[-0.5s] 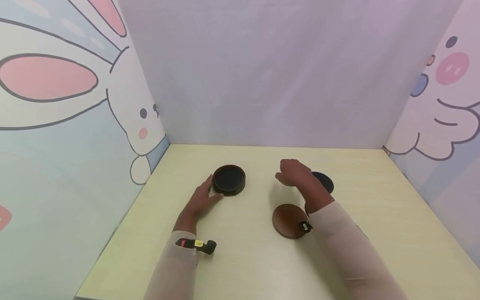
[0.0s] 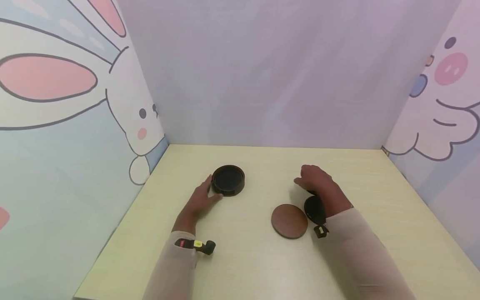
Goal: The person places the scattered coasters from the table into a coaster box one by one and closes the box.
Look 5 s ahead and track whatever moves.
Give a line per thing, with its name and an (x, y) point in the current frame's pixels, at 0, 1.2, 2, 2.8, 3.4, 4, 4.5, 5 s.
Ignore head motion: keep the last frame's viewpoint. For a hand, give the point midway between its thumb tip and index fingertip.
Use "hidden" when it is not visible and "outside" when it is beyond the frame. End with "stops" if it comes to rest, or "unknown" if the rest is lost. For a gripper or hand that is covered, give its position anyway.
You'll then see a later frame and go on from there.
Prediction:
black round coaster: hidden (315, 183) (314, 183) (313, 183) (313, 182) (306, 177) (298, 174) (286, 169)
right hand: (303, 182) (311, 185) (311, 185) (310, 185) (311, 183) (303, 178) (295, 176) (282, 171)

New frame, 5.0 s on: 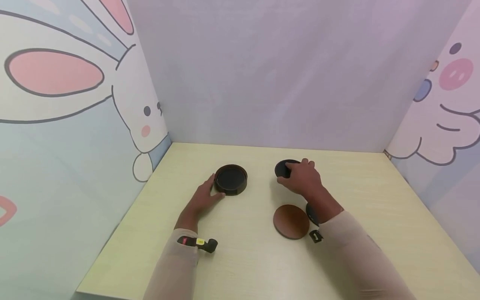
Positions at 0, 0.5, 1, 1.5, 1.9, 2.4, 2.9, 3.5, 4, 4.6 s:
black round coaster: (289, 170) (271, 169) (256, 169) (240, 171) (231, 174) stops
right hand: (285, 172) (267, 172) (251, 173) (236, 174) (229, 178) (226, 176) (226, 174) (230, 174) (239, 175) (277, 176)

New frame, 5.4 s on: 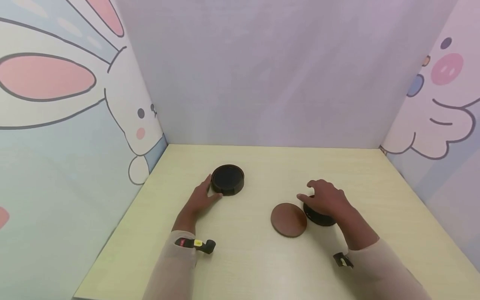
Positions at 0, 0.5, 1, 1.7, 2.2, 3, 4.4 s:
black round coaster: (319, 212) (321, 210) (320, 210) (319, 210) (319, 210) (319, 206) (312, 188)
right hand: (306, 194) (316, 207) (317, 215) (319, 216) (319, 215) (319, 211) (311, 193)

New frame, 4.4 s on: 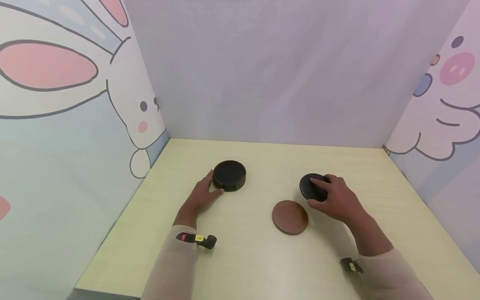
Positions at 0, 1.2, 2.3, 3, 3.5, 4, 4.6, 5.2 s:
black round coaster: (315, 187) (286, 176) (249, 168) (231, 172) stops
right hand: (312, 192) (284, 180) (245, 171) (228, 173) (225, 174) (224, 171) (232, 172) (238, 168)

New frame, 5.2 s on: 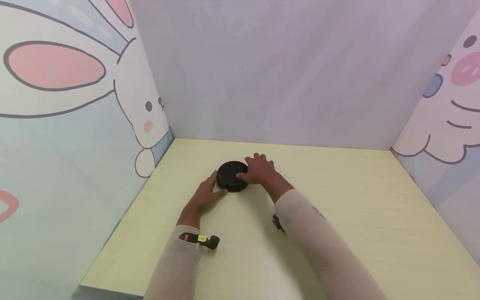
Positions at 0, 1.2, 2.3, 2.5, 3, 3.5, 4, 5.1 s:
right hand: (242, 168) (280, 205) (292, 229) (290, 230) (290, 229) (291, 231) (288, 232) (285, 220)

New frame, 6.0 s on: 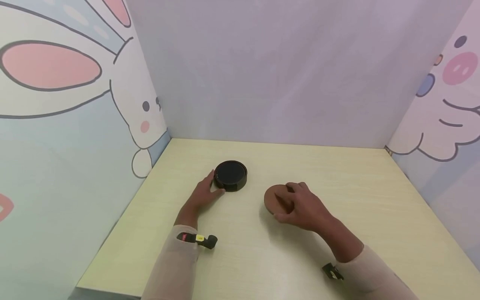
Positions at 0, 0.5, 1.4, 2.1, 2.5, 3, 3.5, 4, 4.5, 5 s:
brown round coaster: (281, 200) (276, 197) (258, 183) (251, 177) (248, 175) (238, 170) (232, 170) (229, 171) stops
right hand: (277, 206) (272, 203) (252, 187) (244, 182) (241, 179) (232, 173) (226, 172) stops

